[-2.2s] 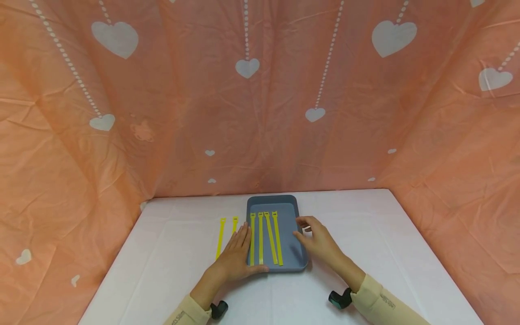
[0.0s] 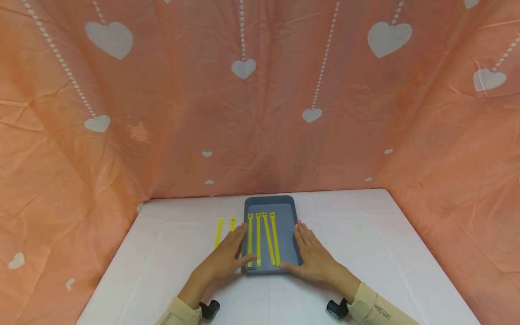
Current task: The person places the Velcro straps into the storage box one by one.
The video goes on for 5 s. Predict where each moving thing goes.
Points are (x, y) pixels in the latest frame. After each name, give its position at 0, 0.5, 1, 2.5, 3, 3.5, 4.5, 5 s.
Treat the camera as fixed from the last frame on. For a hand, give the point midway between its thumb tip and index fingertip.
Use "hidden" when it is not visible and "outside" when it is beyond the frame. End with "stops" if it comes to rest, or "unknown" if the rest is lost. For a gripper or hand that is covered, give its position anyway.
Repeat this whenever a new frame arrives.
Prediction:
left hand: (248, 240) (234, 227) (223, 224) (217, 223) (217, 224) (217, 223) (216, 223) (212, 221)

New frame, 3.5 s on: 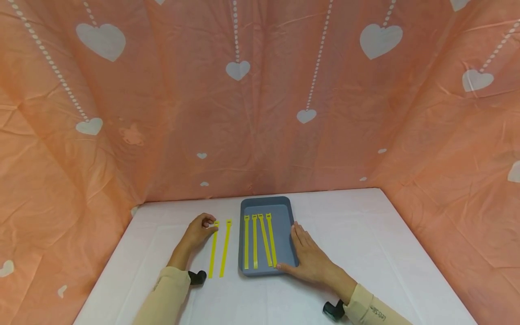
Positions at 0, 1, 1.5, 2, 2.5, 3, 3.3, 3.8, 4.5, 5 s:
yellow Velcro strap: (214, 249) (218, 248) (219, 248) (218, 246) (223, 243) (233, 234) (247, 228) (260, 221) (278, 223) (284, 228)
left hand: (213, 225) (212, 225) (208, 223) (205, 217) (205, 215) (207, 207) (212, 201) (229, 197) (255, 199) (267, 201)

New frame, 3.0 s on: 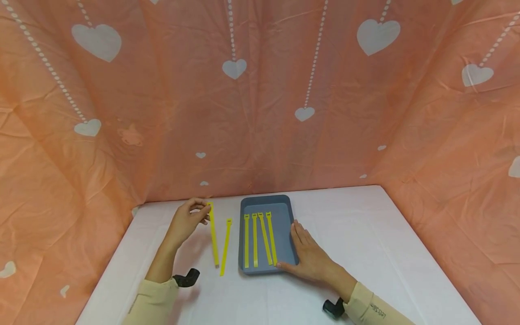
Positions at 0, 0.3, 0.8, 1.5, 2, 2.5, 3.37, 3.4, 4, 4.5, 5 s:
yellow Velcro strap: (214, 234) (219, 228) (235, 223) (260, 224) (272, 227) (279, 228) (285, 232) (289, 234) stops
left hand: (206, 207) (211, 200) (228, 196) (254, 198) (266, 199) (271, 203) (278, 205) (278, 205) (281, 209) (280, 212) (280, 213)

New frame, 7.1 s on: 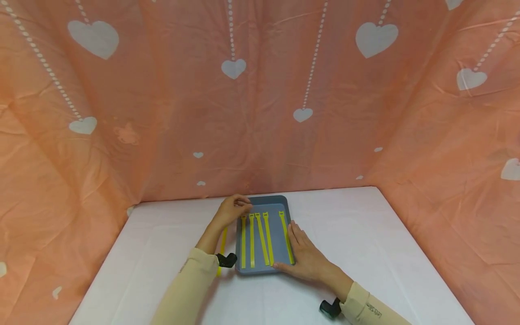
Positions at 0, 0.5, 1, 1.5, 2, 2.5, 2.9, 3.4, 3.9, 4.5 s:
left hand: (248, 205) (233, 207) (223, 212) (220, 216) (222, 220) (223, 222) stops

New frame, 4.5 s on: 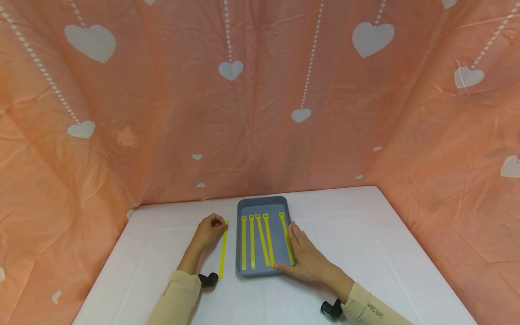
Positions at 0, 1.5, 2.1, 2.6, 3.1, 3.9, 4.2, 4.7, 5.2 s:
yellow Velcro strap: (223, 249) (219, 247) (219, 238) (225, 228) (238, 224) (266, 228) (270, 229) (276, 233) (277, 234)
left hand: (221, 226) (214, 217) (213, 208) (217, 200) (230, 195) (257, 200) (263, 203) (269, 208) (271, 210)

